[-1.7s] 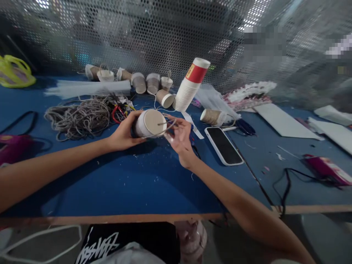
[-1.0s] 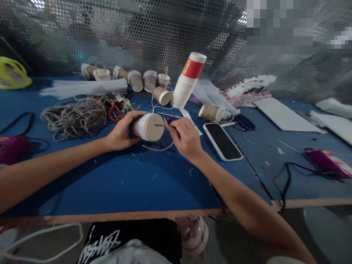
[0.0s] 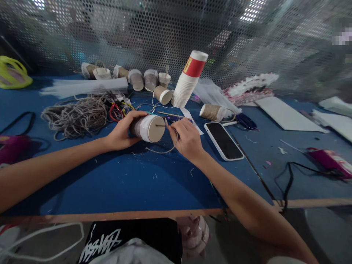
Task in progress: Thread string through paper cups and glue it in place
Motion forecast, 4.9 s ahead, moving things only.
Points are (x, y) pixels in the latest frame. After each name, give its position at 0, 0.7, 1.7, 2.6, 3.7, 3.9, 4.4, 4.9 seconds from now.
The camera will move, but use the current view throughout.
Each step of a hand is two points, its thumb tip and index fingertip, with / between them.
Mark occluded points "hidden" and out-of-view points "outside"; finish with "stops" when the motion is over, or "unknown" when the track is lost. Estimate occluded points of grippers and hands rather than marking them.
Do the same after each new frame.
short grey string: (172, 149) (173, 151) (175, 153) (176, 154) (181, 158) (183, 156) (183, 154) (172, 125)
left hand: (144, 135)/(146, 114) (144, 136)/(147, 115) (143, 137)/(146, 116) (145, 139)/(146, 116) (146, 144)/(149, 119) (146, 144)/(149, 119) (147, 143)/(150, 119) (147, 140)/(143, 109)
right hand: (168, 126)/(170, 134) (168, 127)/(170, 134) (168, 127)/(170, 134) (170, 127)/(171, 135) (170, 128)/(171, 136) (170, 130)/(170, 136) (167, 133)/(169, 133) (163, 150)/(157, 120)

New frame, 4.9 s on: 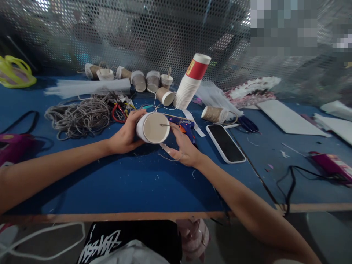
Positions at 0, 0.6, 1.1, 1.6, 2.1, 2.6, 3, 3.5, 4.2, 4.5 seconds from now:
paper cup with white wrapped rim: (152, 128) (148, 119) (156, 125) (154, 133) (154, 135) (156, 136) (156, 137) (154, 137) stops
short grey string: (175, 127) (179, 117) (171, 110) (162, 115) (156, 113) (160, 108) (158, 112) (153, 121) stops
left hand: (149, 141)/(146, 111) (149, 135)/(140, 103) (149, 138)/(147, 107) (151, 149)/(151, 114) (150, 151)/(147, 112) (150, 143)/(149, 124) (154, 153)/(154, 123) (158, 155)/(152, 123) (142, 143)/(153, 126) (150, 139)/(153, 127)
right hand: (166, 152)/(160, 121) (184, 133)/(166, 121) (185, 124)/(165, 114) (171, 133)/(158, 118) (158, 146)/(163, 112) (167, 145)/(170, 109) (170, 143)/(174, 115) (171, 140)/(160, 136) (152, 159)/(149, 138) (147, 156)/(144, 143)

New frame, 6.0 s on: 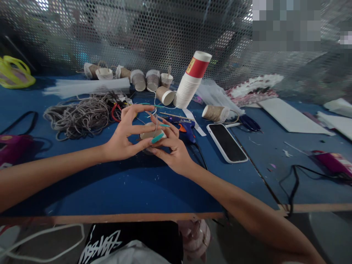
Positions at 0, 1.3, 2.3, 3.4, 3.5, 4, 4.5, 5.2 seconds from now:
short grey string: (156, 119) (155, 135) (158, 131) (158, 131) (157, 131) (152, 129) (152, 127) (158, 128)
left hand: (153, 137)/(162, 128) (156, 157)/(138, 121) (157, 129)/(153, 130) (156, 124)/(143, 131) (155, 125)/(145, 130) (151, 124)/(133, 126) (151, 131)/(143, 118) (148, 147)/(154, 122)
right hand: (146, 149)/(145, 150) (157, 145)/(156, 136) (158, 142)/(163, 144) (158, 142)/(163, 144) (157, 142)/(163, 144) (159, 141)/(164, 145) (159, 141)/(165, 146) (169, 134)/(173, 120)

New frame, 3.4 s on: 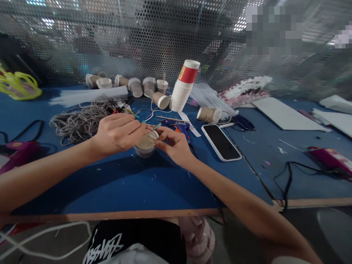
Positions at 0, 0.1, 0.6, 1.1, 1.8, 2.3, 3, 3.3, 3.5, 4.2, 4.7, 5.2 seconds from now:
paper cup with white wrapped rim: (146, 145) (145, 145) (145, 143) (145, 142) (148, 138) (148, 141) stops
short grey string: (152, 133) (151, 133) (146, 131) (147, 130) (153, 131) (163, 139) (163, 148) (163, 149) (164, 148) (169, 143) stops
left hand: (150, 127)/(139, 134) (149, 128)/(140, 132) (145, 127)/(130, 129) (146, 133)/(139, 122) (145, 149)/(150, 125) stops
right hand: (152, 143)/(157, 144) (151, 143)/(158, 145) (153, 141)/(159, 145) (154, 142)/(160, 146) (162, 135)/(166, 123) (163, 135)/(167, 138) (163, 134)/(168, 143) (163, 134)/(168, 144) (164, 133)/(167, 142) (162, 140)/(165, 140) (159, 141)/(160, 140) (163, 144)/(159, 142)

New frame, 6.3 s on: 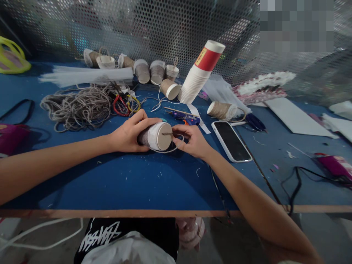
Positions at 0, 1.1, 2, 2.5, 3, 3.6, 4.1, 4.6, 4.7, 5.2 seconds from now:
paper cup with white wrapped rim: (157, 136) (157, 137) (157, 140) (158, 141) (157, 141) (158, 142) (158, 142) (157, 133) (157, 129) (158, 126)
short grey string: (181, 139) (182, 141) (182, 144) (181, 147) (182, 148) (182, 149) (182, 149) (174, 136) (165, 125) (166, 106)
left hand: (151, 144)/(162, 121) (151, 144)/(163, 122) (152, 144)/(164, 123) (153, 147)/(164, 124) (153, 147)/(165, 125) (153, 148)/(165, 126) (153, 148)/(164, 126) (153, 146)/(158, 118) (154, 146)/(155, 118) (152, 142)/(160, 118)
right hand: (171, 140)/(166, 136) (170, 141)/(169, 138) (168, 137)/(172, 139) (169, 141)/(176, 144) (171, 143)/(176, 145) (170, 144)/(175, 145) (169, 143)/(177, 145) (171, 140)/(173, 140) (171, 140)/(171, 138) (168, 146)/(171, 131)

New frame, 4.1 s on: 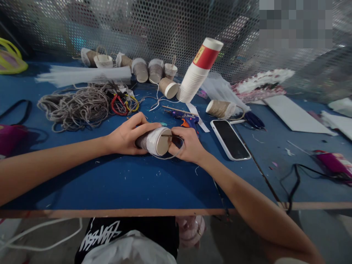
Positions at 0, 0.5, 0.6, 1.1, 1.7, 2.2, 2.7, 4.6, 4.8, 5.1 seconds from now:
paper cup with white wrapped rim: (156, 142) (156, 132) (155, 128) (157, 125) (162, 129) (166, 128) (166, 132) (133, 114) (135, 104) (146, 109)
short grey string: (180, 148) (172, 134) (163, 123) (164, 105) (164, 138) (166, 135) (175, 141) hidden hidden (155, 84)
left hand: (151, 147)/(162, 124) (152, 146)/(156, 117) (152, 146)/(154, 117) (151, 141)/(158, 117) (152, 151)/(157, 120) (148, 147)/(153, 102) (151, 151)/(155, 109) (141, 120)/(141, 100) (144, 124)/(141, 96) (150, 127)/(146, 100)
right hand: (168, 142)/(175, 144) (170, 139)/(172, 139) (169, 139)/(170, 137) (166, 145)/(169, 130) (159, 145)/(167, 117) (163, 140)/(177, 110) (164, 148)/(177, 112) (196, 122)/(193, 117) (194, 121)/(193, 117) (191, 121)/(192, 114)

